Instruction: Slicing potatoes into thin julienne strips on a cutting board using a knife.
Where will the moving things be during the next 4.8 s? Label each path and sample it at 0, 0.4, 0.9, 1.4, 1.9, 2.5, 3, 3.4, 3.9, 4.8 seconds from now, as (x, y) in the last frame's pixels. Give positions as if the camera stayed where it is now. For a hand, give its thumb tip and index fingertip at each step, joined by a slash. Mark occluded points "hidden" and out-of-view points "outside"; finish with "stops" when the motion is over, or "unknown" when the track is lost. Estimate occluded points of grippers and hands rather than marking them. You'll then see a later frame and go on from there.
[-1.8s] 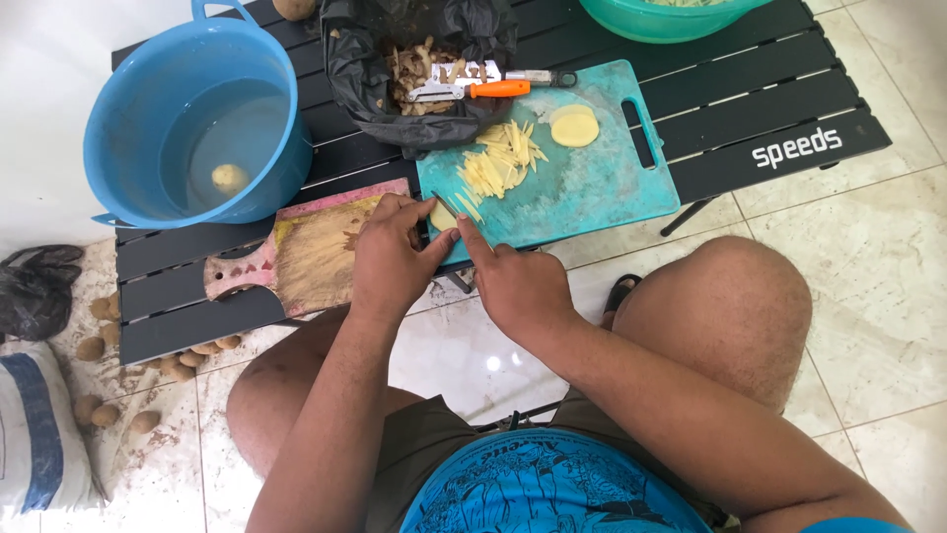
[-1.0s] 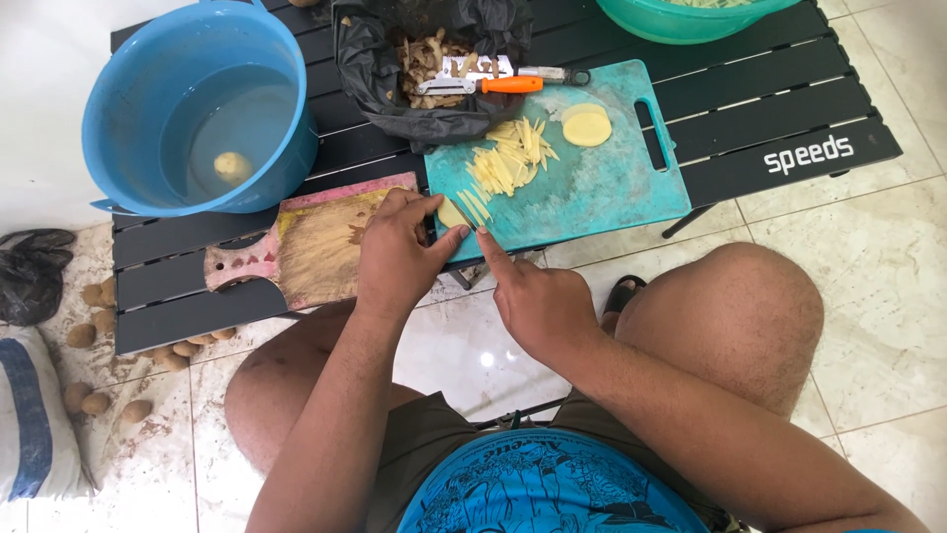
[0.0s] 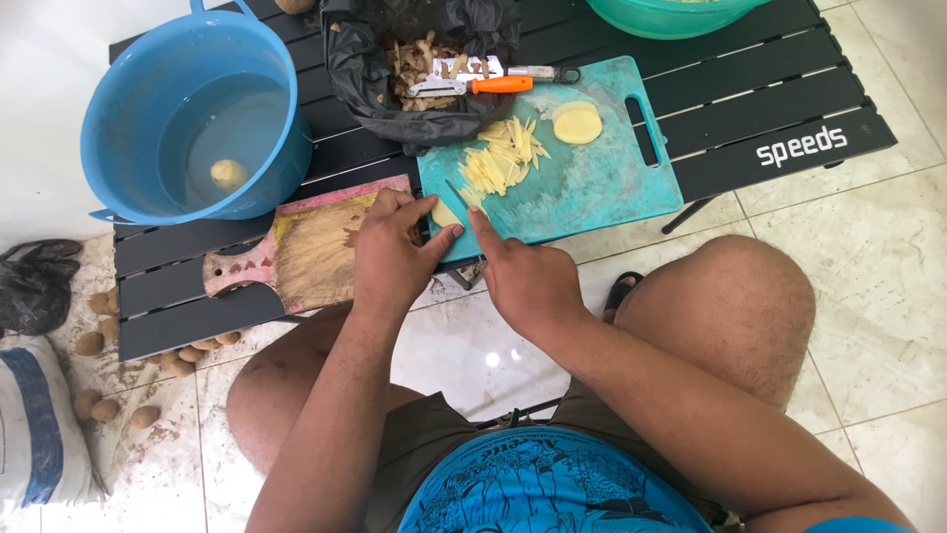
small knife with orange handle: (463, 200) (463, 216) (456, 214) (450, 206) (465, 213) (462, 217) (461, 217) (461, 221) (463, 219) (459, 201)
right hand: (493, 260)/(475, 210) (503, 273)/(477, 230) (493, 272)/(468, 226) (482, 262)/(464, 215) (502, 269)/(477, 225) (500, 276)/(473, 228) (500, 276)/(475, 229) (500, 278)/(473, 231) (501, 276)/(475, 229) (492, 259)/(471, 211)

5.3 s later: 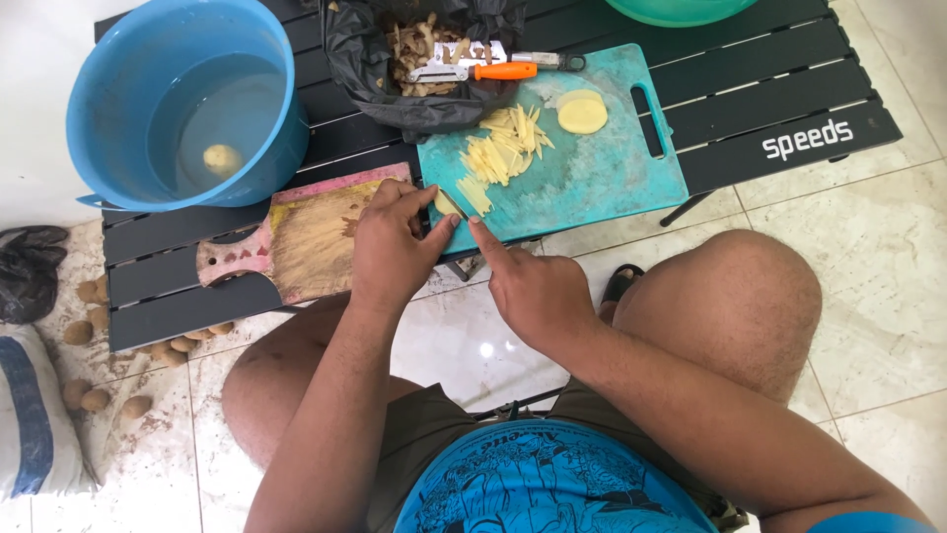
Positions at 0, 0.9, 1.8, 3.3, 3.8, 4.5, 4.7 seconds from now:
small knife with orange handle: (463, 212) (456, 209) (462, 214) (447, 199) (458, 210) stops
right hand: (503, 270)/(476, 223) (491, 270)/(469, 223) (500, 271)/(477, 225) (478, 257)/(459, 210) (497, 268)/(476, 225) (496, 268)/(473, 222) (491, 266)/(467, 220)

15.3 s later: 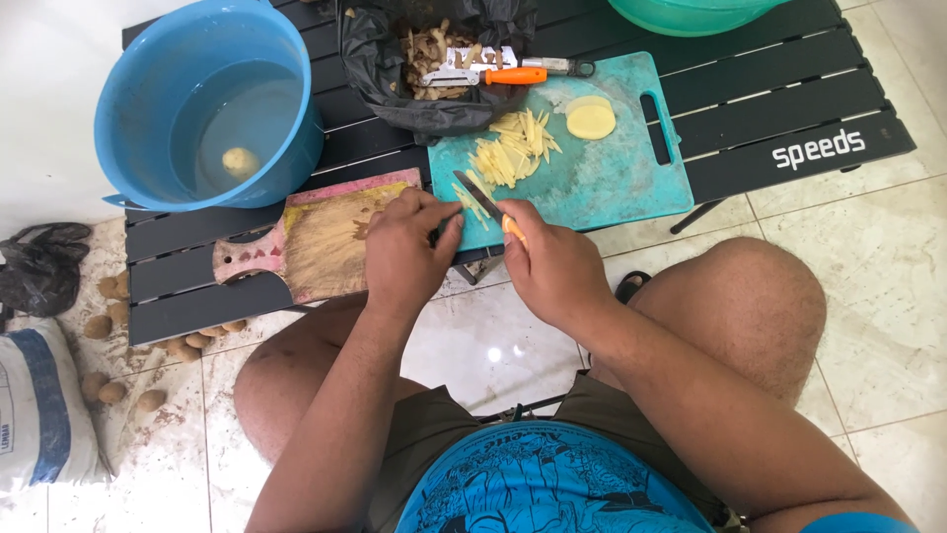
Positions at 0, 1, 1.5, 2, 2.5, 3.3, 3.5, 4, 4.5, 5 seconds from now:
small knife with orange handle: (496, 212) (499, 214) (494, 232) (505, 222) (504, 230) (560, 176) (595, 155) (682, 101) (664, 106) (507, 201)
round potato slice: (590, 120) (590, 120) (590, 120) (590, 120) (590, 120) (590, 120) (590, 120) (597, 120) (566, 118) (440, 194)
left hand: (459, 220)/(460, 208) (468, 216)/(476, 194) (446, 225)/(446, 182) (446, 232)/(444, 199) (447, 232)/(445, 199) (498, 227)/(497, 190) (494, 225)/(494, 192) (590, 152)/(586, 108) (568, 127)/(559, 126) (442, 206)/(437, 178)
right hand: (512, 240)/(500, 206) (517, 242)/(504, 211) (521, 246)/(508, 232) (522, 245)/(524, 231) (520, 254)/(522, 238) (577, 197)/(574, 180) (610, 174)/(605, 158) (705, 115)/(689, 108) (687, 119)/(672, 115) (521, 220)/(520, 205)

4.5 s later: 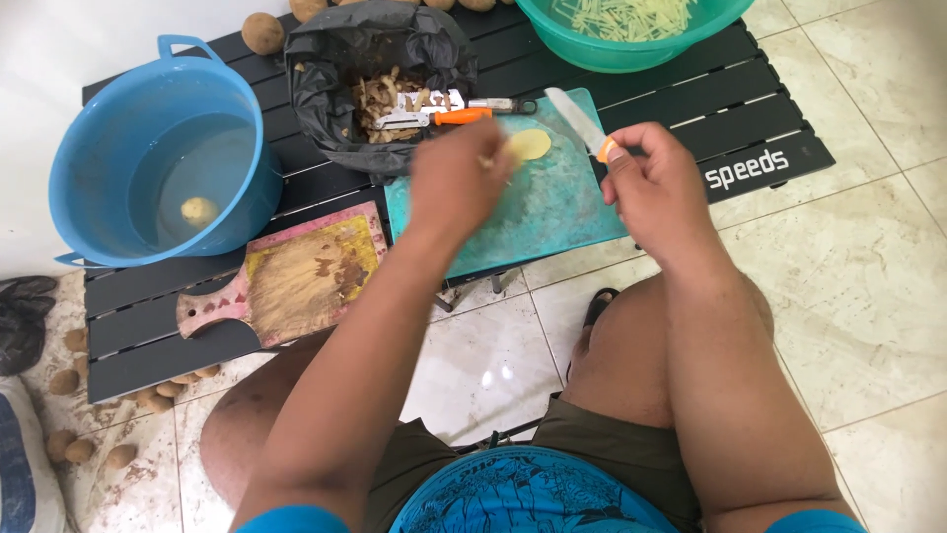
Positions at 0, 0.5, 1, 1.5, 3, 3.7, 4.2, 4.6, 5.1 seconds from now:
small knife with orange handle: (595, 138) (459, 232) (474, 233) (454, 233) (447, 233) (448, 227) (446, 231) (447, 225) (447, 235)
round potato slice: (507, 152) (392, 230) (423, 236) stops
left hand: (512, 160)/(504, 159) (397, 240)/(391, 214) (434, 255)/(417, 216) (442, 255)/(419, 217) stops
right hand: (616, 149)/(603, 145) (474, 250)/(473, 235) (494, 255)/(490, 234) (490, 276)/(466, 236) (478, 281)/(461, 242) (479, 277)/(460, 235) (479, 280)/(461, 241) (474, 272)/(458, 235) (480, 279)/(462, 241)

